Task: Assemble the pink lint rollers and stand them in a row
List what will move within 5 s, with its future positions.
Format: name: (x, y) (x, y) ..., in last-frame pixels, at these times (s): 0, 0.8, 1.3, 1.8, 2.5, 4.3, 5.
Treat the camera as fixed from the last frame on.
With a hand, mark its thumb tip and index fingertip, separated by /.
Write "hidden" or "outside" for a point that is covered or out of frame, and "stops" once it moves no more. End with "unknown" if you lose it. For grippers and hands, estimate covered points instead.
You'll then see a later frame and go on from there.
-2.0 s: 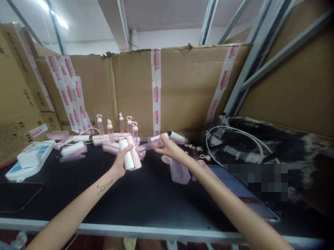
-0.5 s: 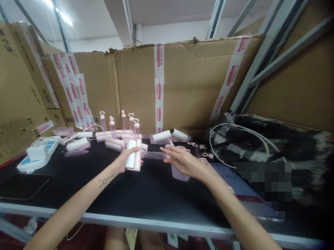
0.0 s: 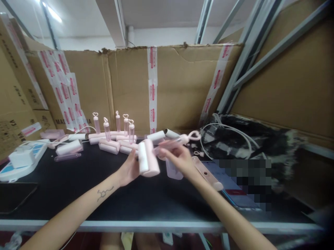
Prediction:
pink lint roller with heart handle: (149, 158) (173, 162) (136, 161) (118, 156) (98, 151) stops
translucent pink roller cover: (174, 170) (174, 170) (129, 167) hidden hidden hidden hidden
pink roller frame: hidden (157, 153) (157, 153) (157, 153) (154, 170) (123, 168) (123, 168)
white adhesive roll: (156, 136) (156, 136) (156, 136) (156, 136) (156, 136) (156, 136) (152, 167)
round pink end cap: hidden hidden hidden hidden (165, 145) (148, 138) (156, 138)
left hand: (135, 145)/(146, 153) (144, 155)/(146, 155) (140, 218)/(140, 224) (140, 216)/(143, 225) (152, 178)/(151, 156) (146, 168)/(143, 145) (156, 165)/(151, 147)
right hand: (162, 148)/(161, 144) (171, 148)/(174, 148) (137, 147)/(133, 139) unknown

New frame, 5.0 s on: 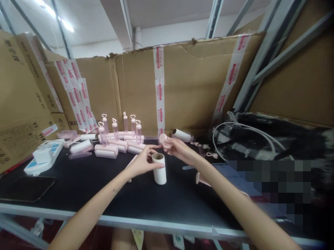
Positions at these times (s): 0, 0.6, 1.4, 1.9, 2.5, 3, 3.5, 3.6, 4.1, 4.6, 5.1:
pink roller frame: (131, 167) (131, 167) (131, 167) (131, 167) (131, 165) (143, 157) (135, 153) (134, 153) (139, 155) (140, 150) (152, 160)
white adhesive roll: (159, 169) (159, 166) (149, 143) (154, 149) (159, 146) (164, 152) (155, 165) (153, 165) (152, 164) (146, 163) (151, 168)
round pink end cap: (163, 139) (161, 154) (164, 143) (167, 145) (171, 141) (173, 141) (156, 157) (155, 158) (152, 155) (149, 156) hidden
round pink end cap: hidden hidden hidden hidden (144, 151) (156, 173) hidden hidden hidden hidden hidden
left hand: (163, 167)/(158, 148) (165, 168)/(157, 148) (142, 143)/(141, 135) (145, 148)/(148, 146) (142, 149)/(141, 150) (141, 149)/(141, 146) (139, 145)/(140, 147) (139, 145)/(140, 148) (142, 144)/(141, 146) (152, 157)/(148, 147) (159, 179)/(155, 160)
right hand: (165, 141)/(161, 144) (165, 153)/(171, 162) (167, 139)/(162, 137) (164, 146)/(162, 135) (170, 138)/(170, 132) (171, 141)/(168, 135) (154, 162)/(149, 156) (153, 162)/(148, 156) (151, 163)/(147, 149) (151, 165)/(150, 157) (155, 169)/(154, 161)

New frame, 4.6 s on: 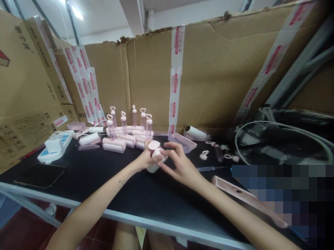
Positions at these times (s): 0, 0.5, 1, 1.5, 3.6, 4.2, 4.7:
pink roller frame: (153, 148) (168, 161) (168, 167) (168, 173) (165, 151) (161, 161) (170, 167)
white adhesive roll: (156, 161) (163, 168) (161, 171) (160, 175) (155, 158) (160, 171) (170, 178)
left hand: (164, 155)/(158, 144) (170, 179)/(166, 159) (166, 180)/(163, 165) (165, 180)/(164, 169) unknown
right hand: (161, 164)/(161, 154) (167, 169)/(166, 159) (163, 177)/(168, 166) (161, 182)/(173, 172) (164, 161)/(160, 148) (168, 164)/(160, 159) (165, 138)/(164, 137)

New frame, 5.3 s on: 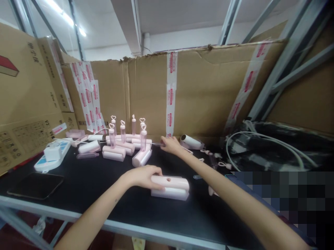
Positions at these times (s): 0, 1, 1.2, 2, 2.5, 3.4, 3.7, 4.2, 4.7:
pink roller frame: (170, 182) (173, 179) (172, 179) (173, 185) (173, 185) (173, 188) (173, 188) (172, 184) (171, 185)
translucent pink roller cover: (170, 196) (175, 190) (176, 189) (174, 199) (173, 198) (170, 200) stops
translucent pink handle tube: (159, 144) (176, 160) (169, 160) (176, 169) (181, 169) (179, 168) (171, 168) stops
left hand: (164, 191)/(162, 180) (165, 192)/(162, 168) (166, 194)/(163, 168) (163, 201)/(163, 175) (163, 201)/(163, 175) (183, 181)/(173, 153) (182, 180)/(176, 170) (180, 180)/(174, 168) (177, 177)/(174, 168)
right hand: (160, 144)/(161, 140) (169, 159)/(180, 162) (165, 158)/(173, 161) (174, 174)/(172, 170) (188, 183)/(176, 180) (184, 172)/(169, 154) (173, 162)/(173, 162) (177, 166)/(172, 166) (168, 162)/(167, 163)

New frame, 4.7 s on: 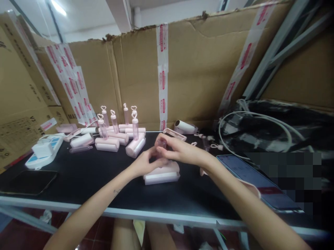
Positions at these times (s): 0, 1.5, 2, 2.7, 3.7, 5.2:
pink roller frame: (162, 169) (164, 170) (167, 176) (165, 176) (167, 178) (168, 180)
white adhesive roll: (161, 178) (164, 178) (165, 185) (163, 186) (164, 187) (164, 189)
translucent pink roller cover: (161, 182) (164, 181) (165, 189) (163, 190) (164, 191) (164, 193)
translucent pink handle tube: (162, 151) (162, 160) (162, 165) (167, 156) (167, 162) (167, 160)
pink heart-loop handle cap: (192, 145) (192, 145) (192, 145) (172, 136) (163, 148) (172, 145)
left hand: (169, 161)/(167, 153) (166, 180)/(161, 152) (164, 185)/(165, 159) (171, 167)/(170, 159) (172, 170)/(172, 164) (171, 169)/(170, 166)
right hand: (158, 148)/(159, 148) (158, 140)/(172, 153) (158, 146)/(169, 159) (175, 136)/(173, 134) (164, 144)/(158, 152) (161, 147)/(161, 151)

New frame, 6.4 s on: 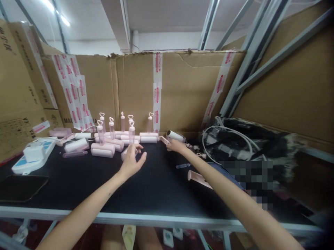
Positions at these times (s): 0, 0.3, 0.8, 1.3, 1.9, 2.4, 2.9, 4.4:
pink roller frame: (165, 142) (162, 154) (158, 177) (138, 163) (131, 157) (135, 162) (142, 164) (141, 164)
white adhesive roll: (175, 136) (175, 136) (174, 135) (156, 150) (146, 167) (147, 168) (151, 166) (151, 166)
translucent pink roller cover: (172, 140) (172, 140) (174, 141) (161, 158) (162, 155) (163, 162) hidden (167, 172)
left hand: (144, 153)/(142, 149) (155, 169)/(152, 149) (149, 180)/(153, 168) (144, 147)/(145, 145) (138, 143)/(138, 144) (151, 171)/(150, 155) (156, 168)/(151, 154) (155, 166)/(151, 153)
right hand: (165, 143)/(169, 144) (168, 153)/(168, 156) (174, 140)/(174, 134) (156, 152)/(160, 148) (150, 163)/(145, 154) (153, 161)/(154, 160) unknown

